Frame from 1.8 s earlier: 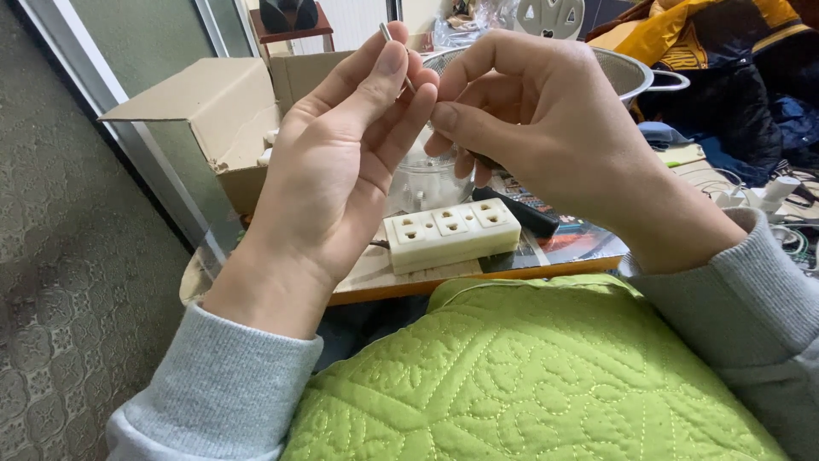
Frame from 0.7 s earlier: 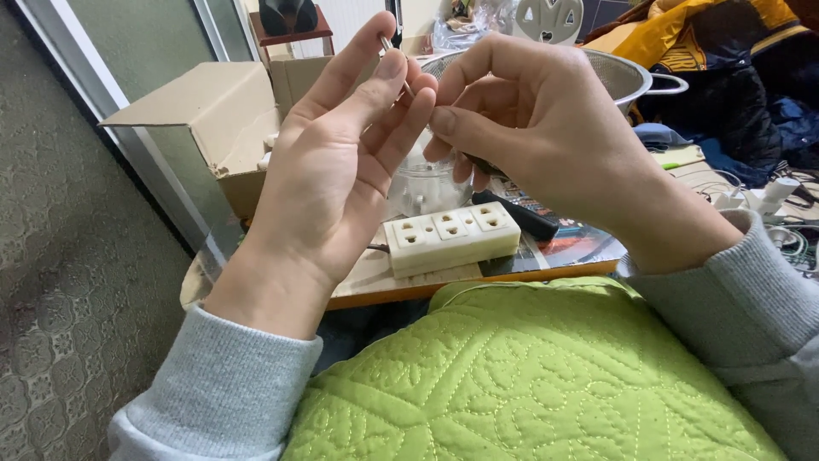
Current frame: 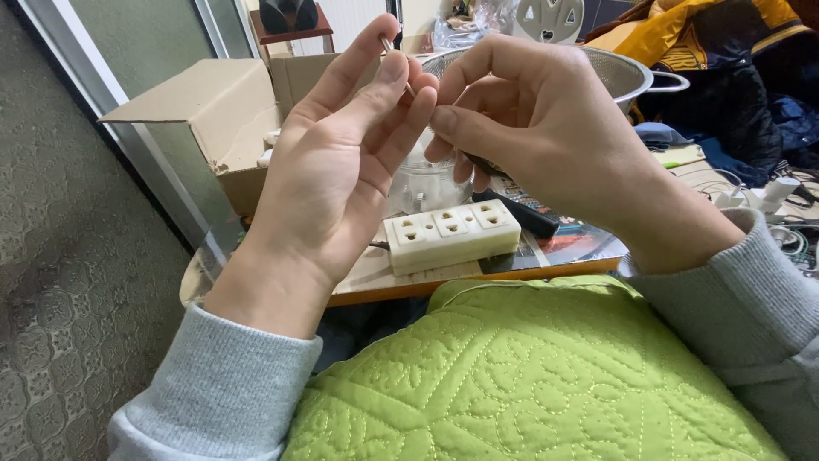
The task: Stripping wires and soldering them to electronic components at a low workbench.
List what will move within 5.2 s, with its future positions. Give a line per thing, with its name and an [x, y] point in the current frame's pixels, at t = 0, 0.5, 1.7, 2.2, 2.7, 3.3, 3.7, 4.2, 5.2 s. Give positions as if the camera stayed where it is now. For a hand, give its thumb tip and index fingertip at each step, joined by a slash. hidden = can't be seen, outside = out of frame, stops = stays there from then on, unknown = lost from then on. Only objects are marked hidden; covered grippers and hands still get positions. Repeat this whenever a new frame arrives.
black two-core cable: [482, 164] [482, 166] [490, 198] [496, 204] [495, 210] [498, 214] [502, 215] [509, 216] [515, 222]
black-handled screwdriver: [509, 210] [509, 210] [509, 210] [509, 210] [509, 213] [529, 198] [525, 187] [571, 55] [526, 46]
metal plug pin: [388, 46] [386, 50] [375, 80] [387, 78] [379, 77] [382, 77] [386, 75] [386, 74] [399, 78]
left hand: [384, 76]/[387, 23] [381, 79]/[386, 27] [379, 94]/[382, 69] [388, 91]/[394, 67] [380, 85]/[388, 65] [384, 86]/[390, 64] [386, 88]/[392, 62] [384, 88]/[394, 62] [398, 98]/[407, 59]
right hand: [433, 125]/[438, 110] [436, 129]/[437, 110] [553, 168]/[567, 188] [539, 205]/[517, 188] [505, 201]/[498, 199] [520, 183]/[521, 193] [549, 204]/[543, 178] [618, 2]/[624, 9] [544, 16]/[547, 13]

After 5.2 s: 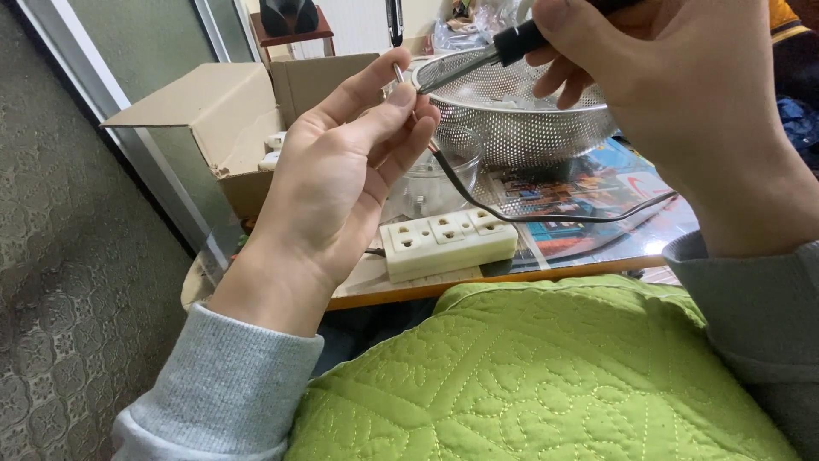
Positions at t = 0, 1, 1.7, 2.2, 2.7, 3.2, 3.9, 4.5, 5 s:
black two-core cable: [516, 219] [520, 206] [520, 206] [522, 206] [522, 205] [521, 206] [514, 199] stops
black-handled screwdriver: [525, 40] [524, 42] [525, 41] [529, 47] [527, 48] [526, 50] [516, 49] [517, 55] [512, 49]
right hand: [544, 12]/[547, 9] [541, 31]/[541, 8] [549, 28]/[552, 11] [548, 22]/[556, 15] [544, 27]/[554, 24] [545, 25]/[554, 22] [536, 46]/[536, 22] outside/[558, 4] [535, 45]/[536, 20]

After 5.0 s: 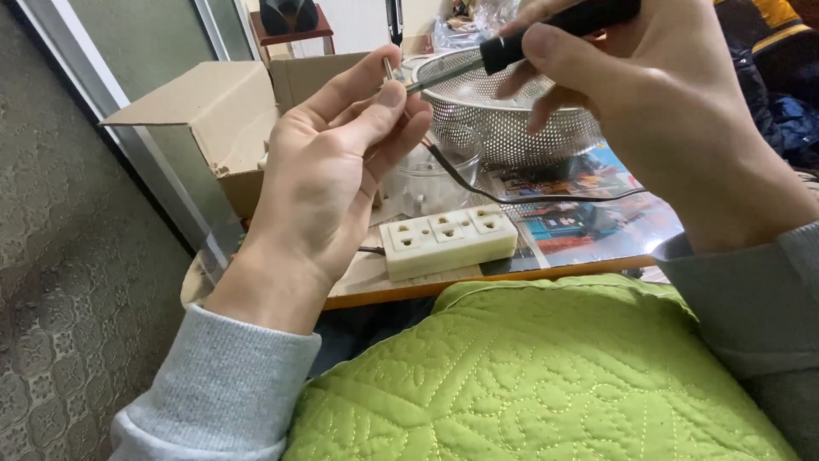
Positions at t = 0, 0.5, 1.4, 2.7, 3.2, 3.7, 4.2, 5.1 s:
black-handled screwdriver: [511, 49] [510, 54] [513, 67] [510, 65] [507, 70] [498, 72] [507, 65] [507, 60]
right hand: [534, 45]/[534, 19] [529, 42]/[541, 26] [536, 29]/[543, 48] [534, 39]/[546, 55] [526, 63]/[534, 62] [523, 22]/[527, 80] [527, 29]/[538, 53] [532, 26]/[536, 43]

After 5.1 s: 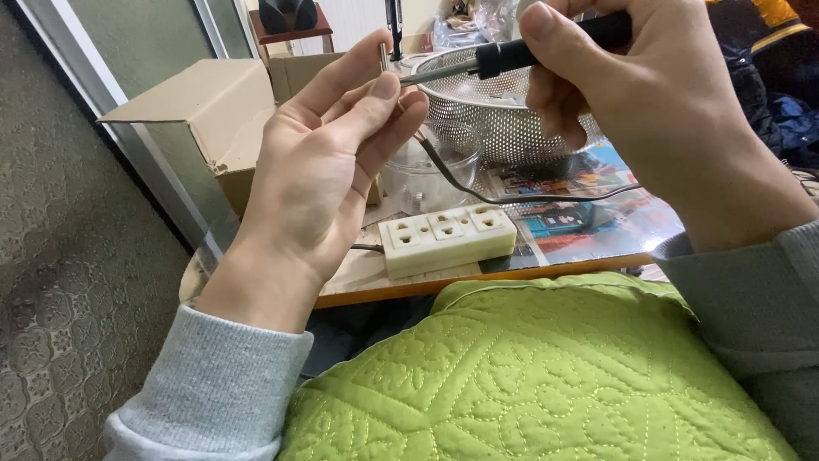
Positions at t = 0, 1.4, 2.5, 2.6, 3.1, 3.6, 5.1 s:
black-handled screwdriver: [507, 56] [550, 36] [534, 184] [535, 177] hidden hidden hidden
metal plug pin: [384, 61] [369, 60] [372, 79] [379, 80] [397, 84] [395, 77] [473, 67]
left hand: [383, 88]/[386, 37] [364, 84]/[368, 51] [366, 102]/[363, 76] [372, 105]/[369, 74] [399, 113]/[391, 59] [400, 104]/[397, 69] [423, 120]/[411, 85]
right hand: [531, 22]/[535, 39] [582, 10]/[573, 35] [558, 177]/[538, 161] [540, 153]/[536, 147] [443, 139]/[439, 138] [440, 148]/[436, 146] [441, 151]/[461, 140]

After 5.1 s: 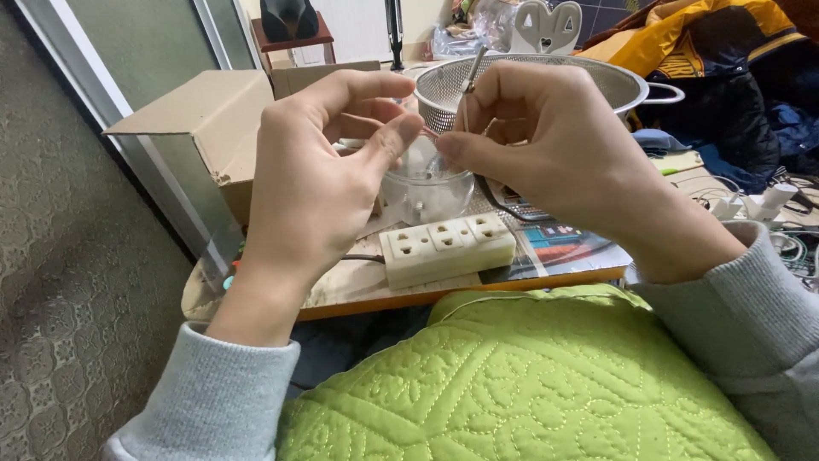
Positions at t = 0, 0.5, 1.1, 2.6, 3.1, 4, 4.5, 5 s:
black two-core cable: [504, 209] [507, 208] [531, 207] [532, 203] [531, 203] [535, 207] stops
metal plug pin: [473, 72] [454, 76] [449, 81] [447, 94] [445, 93] [437, 86] stops
left hand: [423, 125]/[412, 90] [430, 138]/[426, 122] [422, 141]/[425, 128] [416, 143]/[422, 138] [412, 138]/[417, 136] [409, 137]/[418, 130] [418, 132]/[424, 124] [417, 137]/[422, 130]
right hand: [442, 155]/[461, 144] [444, 155]/[445, 139] [452, 145]/[450, 138] [459, 144]/[446, 139] [456, 149]/[445, 143] [455, 152]/[441, 136] stops

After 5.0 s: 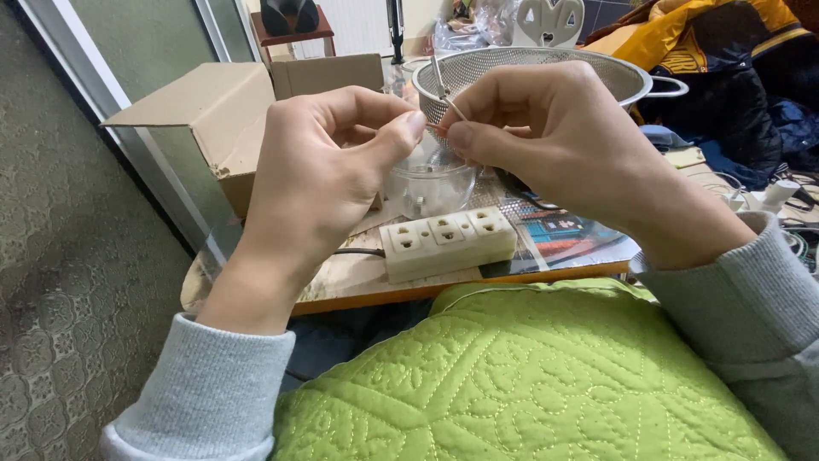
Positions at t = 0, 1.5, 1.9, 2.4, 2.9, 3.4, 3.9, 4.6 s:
black two-core cable: [537, 201] [563, 149] [564, 149] [559, 147] [557, 144] [549, 127] [540, 136] [497, 108]
metal plug pin: [439, 77] hidden hidden hidden hidden hidden [478, 39] [452, 97]
metal plug pin: [420, 202] [420, 202] [414, 175] [406, 135] [396, 90] [429, 94] [415, 85] [438, 87]
left hand: [417, 128]/[422, 122] [431, 154]/[444, 140] [412, 201]/[423, 180] [414, 203]/[426, 167] [393, 76]/[408, 67] [424, 98]/[431, 81] [408, 94]/[421, 71] [445, 103]/[444, 75]
right hand: [453, 148]/[441, 133] [531, 49]/[523, 54] [532, 47]/[520, 52] [528, 51]/[519, 59] [525, 49]/[515, 63] [507, 70]/[513, 79] [497, 59]/[485, 93] [451, 119]/[455, 123]

